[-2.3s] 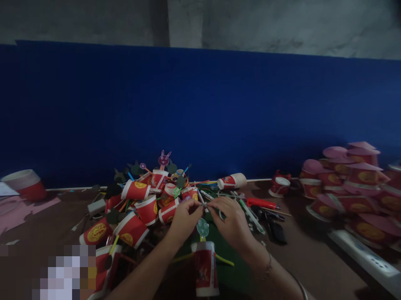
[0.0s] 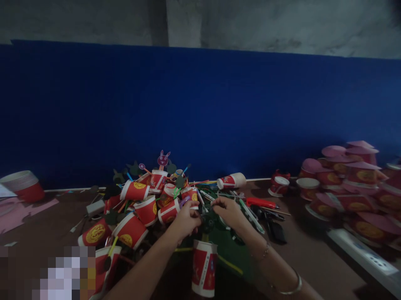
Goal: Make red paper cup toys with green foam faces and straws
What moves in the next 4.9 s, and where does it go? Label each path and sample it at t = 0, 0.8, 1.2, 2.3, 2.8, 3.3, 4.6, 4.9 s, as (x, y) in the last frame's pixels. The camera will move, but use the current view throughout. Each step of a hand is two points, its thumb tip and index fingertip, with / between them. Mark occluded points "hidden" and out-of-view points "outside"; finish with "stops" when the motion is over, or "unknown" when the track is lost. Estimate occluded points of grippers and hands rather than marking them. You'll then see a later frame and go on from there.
red paper cup toy with green rabbit face and yellow straw arms: (204, 266) (211, 266) (211, 266) (206, 264) (171, 254) (153, 247) (159, 247) (159, 247)
thin white tape roll: hidden hidden hidden hidden (229, 215) (229, 215) (225, 216) (215, 208)
left hand: (203, 221)/(200, 205) (206, 221)/(203, 207) (207, 221)/(202, 207) (204, 219)/(200, 222) (168, 210)/(170, 199) (155, 208)/(154, 195) (208, 235)/(209, 234) (205, 230)/(206, 218)
right hand: (215, 208)/(212, 207) (214, 210)/(213, 211) (213, 210)/(213, 211) (212, 208)/(207, 203) (219, 245)/(212, 239) (217, 242)/(210, 242) (233, 222)/(227, 220) (218, 216)/(216, 219)

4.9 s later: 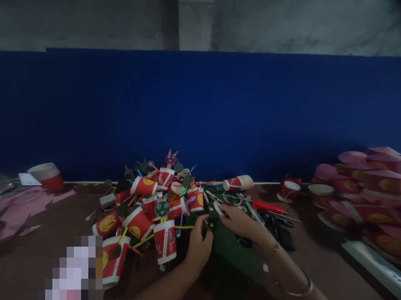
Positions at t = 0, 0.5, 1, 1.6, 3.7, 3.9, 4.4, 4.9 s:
small round green foam cutout: (206, 224) (208, 222) (209, 228) (207, 228) (211, 232) (209, 237) stops
thin white tape roll: (221, 209) (218, 218) (219, 225) (217, 223) hidden hidden hidden hidden
left hand: (210, 229)/(211, 218) (212, 228)/(211, 212) (216, 228)/(214, 233) (212, 228)/(213, 230) unknown
right hand: (223, 217)/(222, 220) (217, 222)/(216, 226) (222, 233)/(218, 234) (218, 227)/(219, 234) (218, 234)/(215, 237) (219, 235)/(216, 240) (216, 243)/(213, 248) (214, 241)/(211, 244)

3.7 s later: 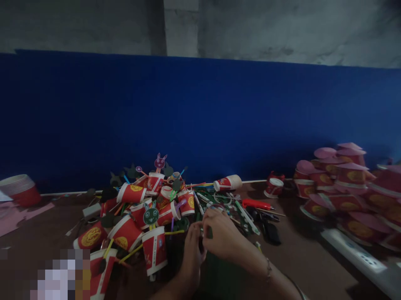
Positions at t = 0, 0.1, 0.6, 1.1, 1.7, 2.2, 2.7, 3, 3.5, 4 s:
small round green foam cutout: (201, 233) (200, 239) (197, 241) (198, 240) (198, 241) (205, 228) stops
right hand: (208, 235)/(205, 238) (209, 236)/(205, 241) (206, 244)/(203, 250) (204, 243)/(202, 246) (208, 245)/(205, 248) (212, 228)/(213, 231) (212, 222)/(209, 227) (211, 222)/(209, 227) (212, 226)/(210, 233) (212, 227)/(210, 234)

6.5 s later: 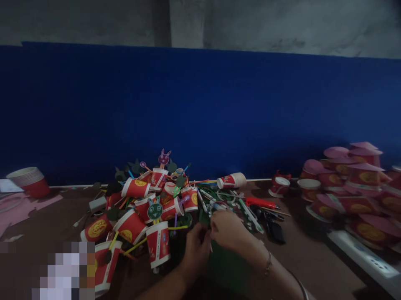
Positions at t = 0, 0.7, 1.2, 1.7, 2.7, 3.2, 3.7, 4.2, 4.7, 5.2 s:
red paper cup toy with green rabbit face and yellow straw arms: (158, 243) (158, 243) (158, 243) (158, 243) (158, 243) (166, 245) (167, 248) (163, 246) stops
small round green foam cutout: (207, 225) (205, 221) (207, 225) (209, 223) (195, 220) (191, 223) (192, 230) (188, 224) (184, 225) (182, 226)
left hand: (213, 229)/(211, 239) (209, 226)/(208, 233) (211, 231)/(211, 228) (209, 229)/(209, 233) (178, 208)/(180, 205) (170, 233)/(177, 222) (183, 238)/(184, 243) (181, 233)/(180, 242) stops
right hand: (216, 229)/(214, 231) (223, 215)/(217, 218) (215, 220)/(217, 229) (216, 223)/(215, 231) (198, 220)/(201, 222) (192, 220)/(196, 224) (194, 229)/(199, 230) (190, 229)/(194, 227) (189, 227)/(191, 224) (181, 226)/(187, 235)

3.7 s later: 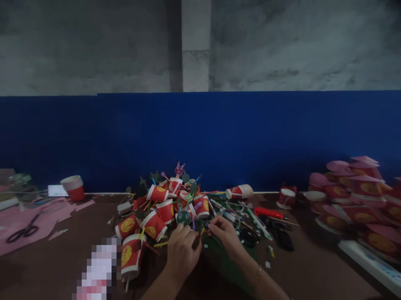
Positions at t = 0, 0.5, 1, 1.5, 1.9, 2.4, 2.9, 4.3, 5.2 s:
small round green foam cutout: (206, 227) (202, 222) (198, 223) (197, 224) (197, 225) (197, 226) (197, 224) (196, 225) (197, 229)
left hand: (198, 234)/(199, 239) (196, 230)/(195, 238) (196, 232)/(196, 240) (195, 231)/(195, 238) (196, 232)/(197, 239) (196, 235)/(197, 241) (197, 235)/(197, 242) (196, 232)/(196, 240) (192, 241)/(198, 241)
right hand: (207, 225)/(211, 228) (204, 226)/(207, 225) (202, 225)/(204, 223) (196, 224)/(201, 232) (197, 225)/(203, 230) (196, 227)/(204, 231) (196, 226)/(204, 230) (197, 224)/(197, 228) (196, 232)/(203, 236)

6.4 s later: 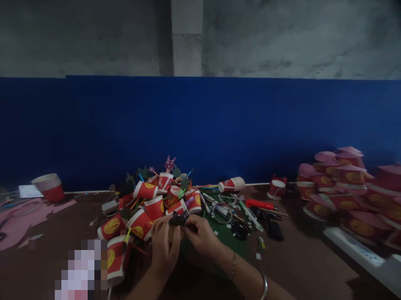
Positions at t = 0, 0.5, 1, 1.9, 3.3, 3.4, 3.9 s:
red paper cup toy with green rabbit face and yellow straw arms: (177, 242) (173, 240) (176, 245) (181, 249) (171, 244) stops
left hand: (175, 227)/(175, 219) (169, 223)/(172, 222) (172, 228)/(174, 225) (174, 227)/(176, 229) (163, 216)/(163, 214) (162, 217)/(160, 210) (163, 219)/(159, 208)
right hand: (183, 228)/(181, 232) (185, 229)/(176, 221) (183, 227)/(180, 227) (186, 222)/(188, 225) (213, 212)/(207, 213) (220, 215)/(214, 218) (212, 242)/(207, 226)

